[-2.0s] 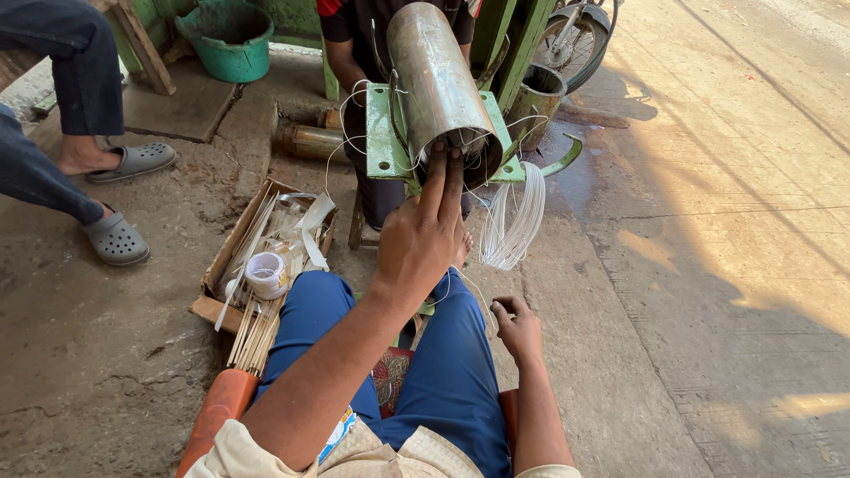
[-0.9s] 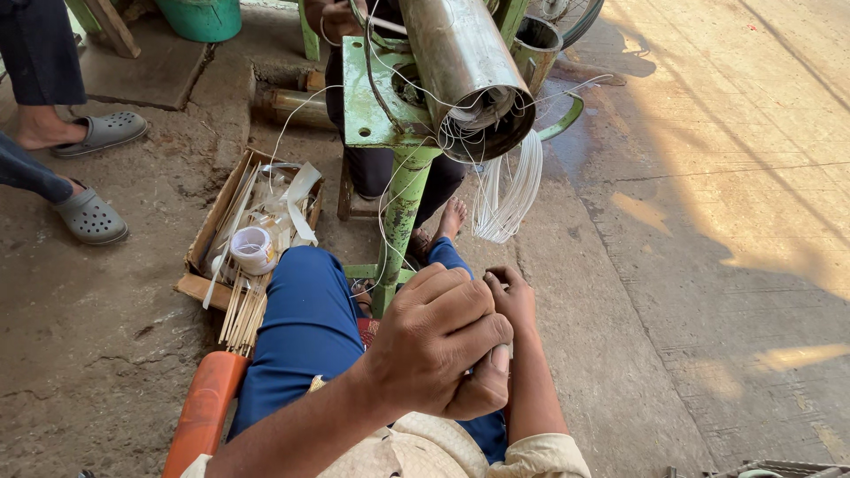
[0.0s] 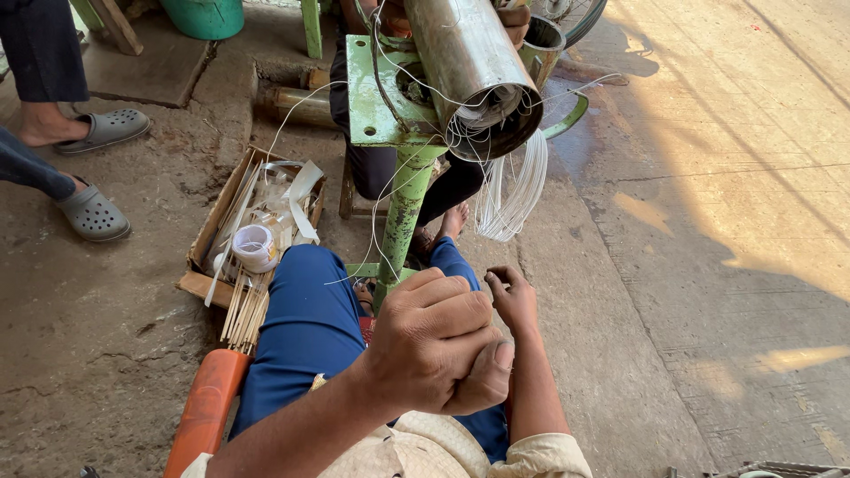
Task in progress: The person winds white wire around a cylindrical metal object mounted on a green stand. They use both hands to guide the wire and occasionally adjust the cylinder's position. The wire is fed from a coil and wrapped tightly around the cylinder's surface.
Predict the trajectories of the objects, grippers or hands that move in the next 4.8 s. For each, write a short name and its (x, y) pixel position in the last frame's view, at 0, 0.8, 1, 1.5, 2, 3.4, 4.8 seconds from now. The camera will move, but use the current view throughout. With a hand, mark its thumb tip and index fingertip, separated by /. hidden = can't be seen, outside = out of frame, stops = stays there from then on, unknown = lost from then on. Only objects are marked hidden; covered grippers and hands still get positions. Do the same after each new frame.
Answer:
coil of white wire: (511, 190) (511, 190) (511, 190) (511, 190) (500, 185) (507, 336) (428, 321)
left hand: (504, 343)/(473, 354) (496, 352)/(482, 341) (493, 355)/(485, 338) (485, 351)/(503, 328) (472, 352)/(494, 294) (389, 361)/(435, 352) (309, 323)/(330, 386)
right hand: (489, 274)/(490, 271) (488, 274)/(490, 270) (488, 273)/(490, 269) (487, 271)/(489, 269) (522, 156)/(530, 128) (564, 353)/(546, 330) (434, 406)/(441, 393)

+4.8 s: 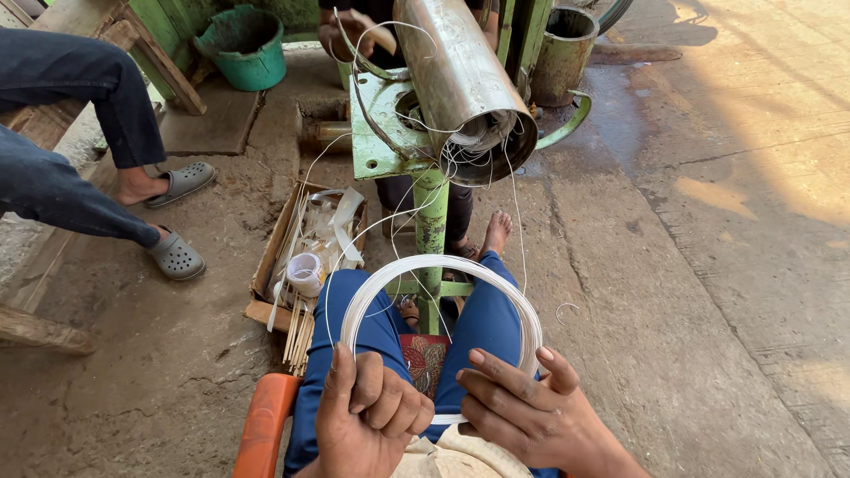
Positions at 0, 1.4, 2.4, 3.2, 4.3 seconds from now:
coil of white wire: (441, 339) (413, 344) (293, 396) (347, 328) (314, 320)
left hand: (332, 346)/(356, 405) (423, 343)/(443, 382) (389, 357)/(445, 258) (384, 296)/(410, 225) (371, 279)/(394, 206)
right hand: (464, 422)/(470, 409) (445, 392)/(426, 300) (479, 261)/(477, 252) (485, 338)/(500, 278) (505, 317)/(517, 280)

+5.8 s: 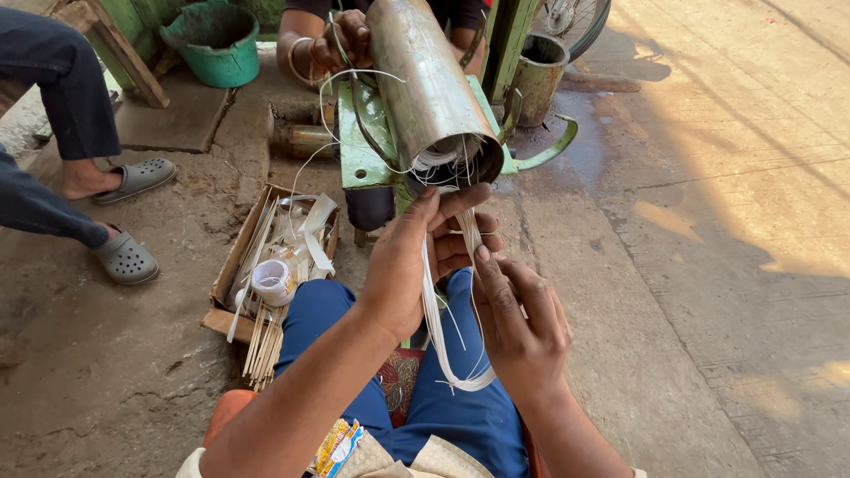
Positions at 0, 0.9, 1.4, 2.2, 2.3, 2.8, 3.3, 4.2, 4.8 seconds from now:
coil of white wire: (458, 289) (460, 261) (461, 256) (467, 276) (469, 278) (456, 299) (397, 298) (468, 306) (417, 309)
left hand: (427, 190)/(483, 189) (460, 214)/(492, 177) (440, 172)/(498, 187) (443, 164)/(498, 190) (446, 166)/(497, 187) (415, 216)/(455, 188) (352, 243)/(390, 207) (430, 221)/(469, 193) (363, 239)/(408, 206)
right hand: (479, 281)/(483, 251) (420, 362)/(507, 225) (457, 291)/(474, 243) (482, 269)/(487, 240) (486, 267)/(492, 237) (466, 284)/(481, 236) (432, 234)/(427, 168) (497, 299)/(508, 235) (442, 244)/(441, 171)

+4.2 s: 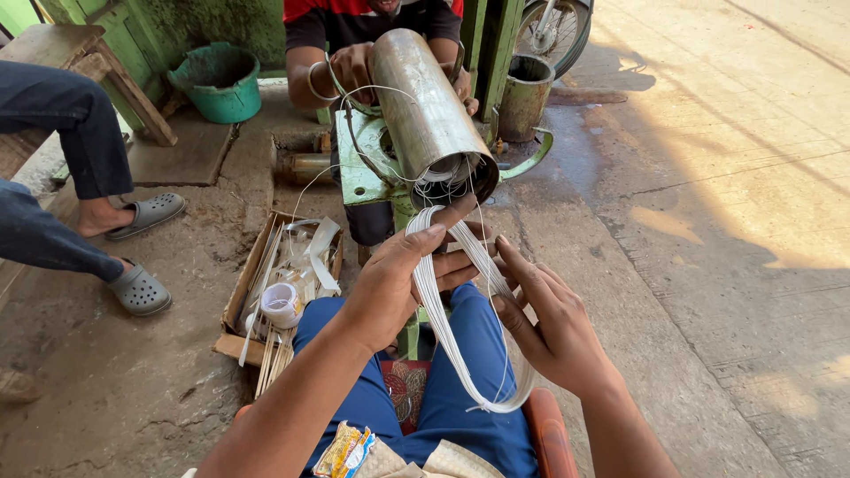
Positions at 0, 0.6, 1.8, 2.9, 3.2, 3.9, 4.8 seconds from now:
coil of white wire: (471, 305) (424, 311) (421, 317) (452, 285) (456, 287) (464, 286) (455, 283)
left hand: (431, 227)/(466, 201) (370, 247)/(410, 216) (355, 256)/(398, 222) (425, 203)/(473, 191) (433, 208)/(480, 209) (437, 206)/(476, 193) (436, 203)/(468, 229)
right hand: (499, 298)/(505, 237) (444, 250)/(439, 183) (411, 232)/(415, 165) (486, 272)/(486, 234) (490, 279)/(488, 242) (485, 283)/(488, 245) (479, 271)/(481, 224)

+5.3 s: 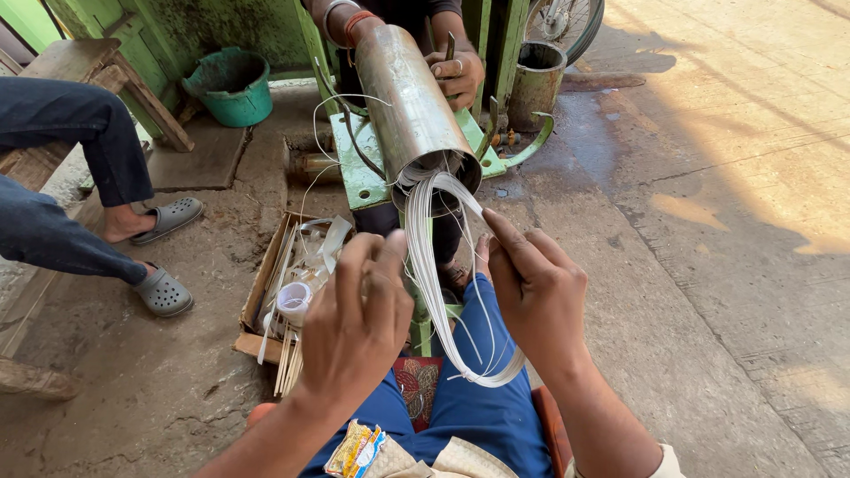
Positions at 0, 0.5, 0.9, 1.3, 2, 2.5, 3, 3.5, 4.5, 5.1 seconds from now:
coil of white wire: (462, 276) (464, 269) (465, 261) (476, 236) (472, 239) (483, 235) (472, 236) (466, 240) (478, 234) (467, 220)
left hand: (413, 274)/(405, 233) (435, 236)/(418, 199) (431, 233)/(422, 195) (427, 214)/(405, 219) (423, 220)/(404, 219) (430, 213)/(417, 215) (412, 203)/(419, 169) (424, 205)/(421, 177) (435, 208)/(417, 211) (405, 212)/(412, 177)
right hand: (492, 242)/(488, 210) (471, 200)/(466, 164) (469, 187)/(471, 172) (476, 182)/(475, 174) (481, 187)/(481, 169) (479, 185)/(471, 152) (461, 181)/(474, 171) (490, 200)/(498, 204) (482, 194)/(484, 182) (520, 265)/(518, 242)

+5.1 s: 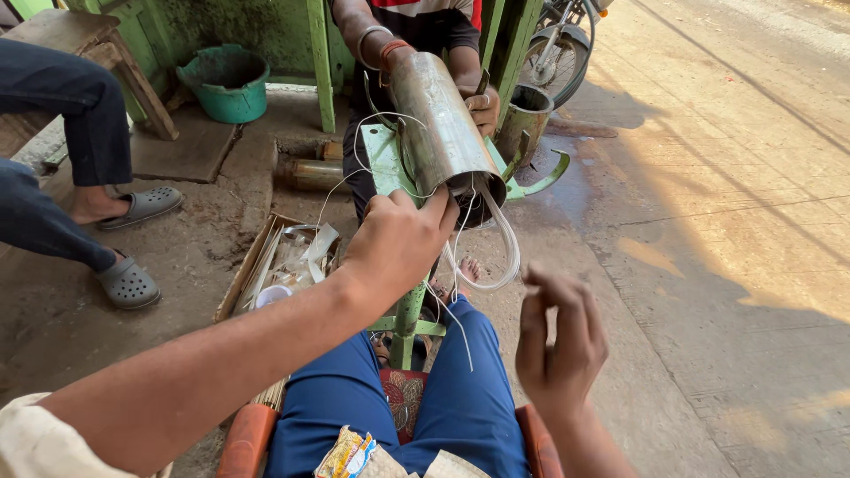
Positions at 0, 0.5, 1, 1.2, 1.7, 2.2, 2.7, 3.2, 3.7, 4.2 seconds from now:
coil of white wire: (481, 242) (471, 239) (456, 235) (458, 237) (449, 229) (451, 243) (447, 225) (487, 234) (503, 229) (493, 232)
left hand: (424, 228)/(436, 196) (486, 161)/(497, 155) (478, 141)/(477, 142) (485, 129)/(478, 143) (481, 130)/(470, 150) (480, 122)/(474, 153) (476, 124)/(463, 143) (526, 127)/(505, 145) (529, 122)/(542, 122) (535, 110)/(529, 133)
right hand: (536, 288)/(537, 266) (419, 232)/(442, 189) (416, 215)/(427, 179) (416, 209)/(429, 174) (409, 199)/(425, 157) (418, 217)/(442, 172) (408, 209)/(413, 187) (526, 278)/(532, 264) (519, 211)/(489, 185) (535, 206)/(512, 186)

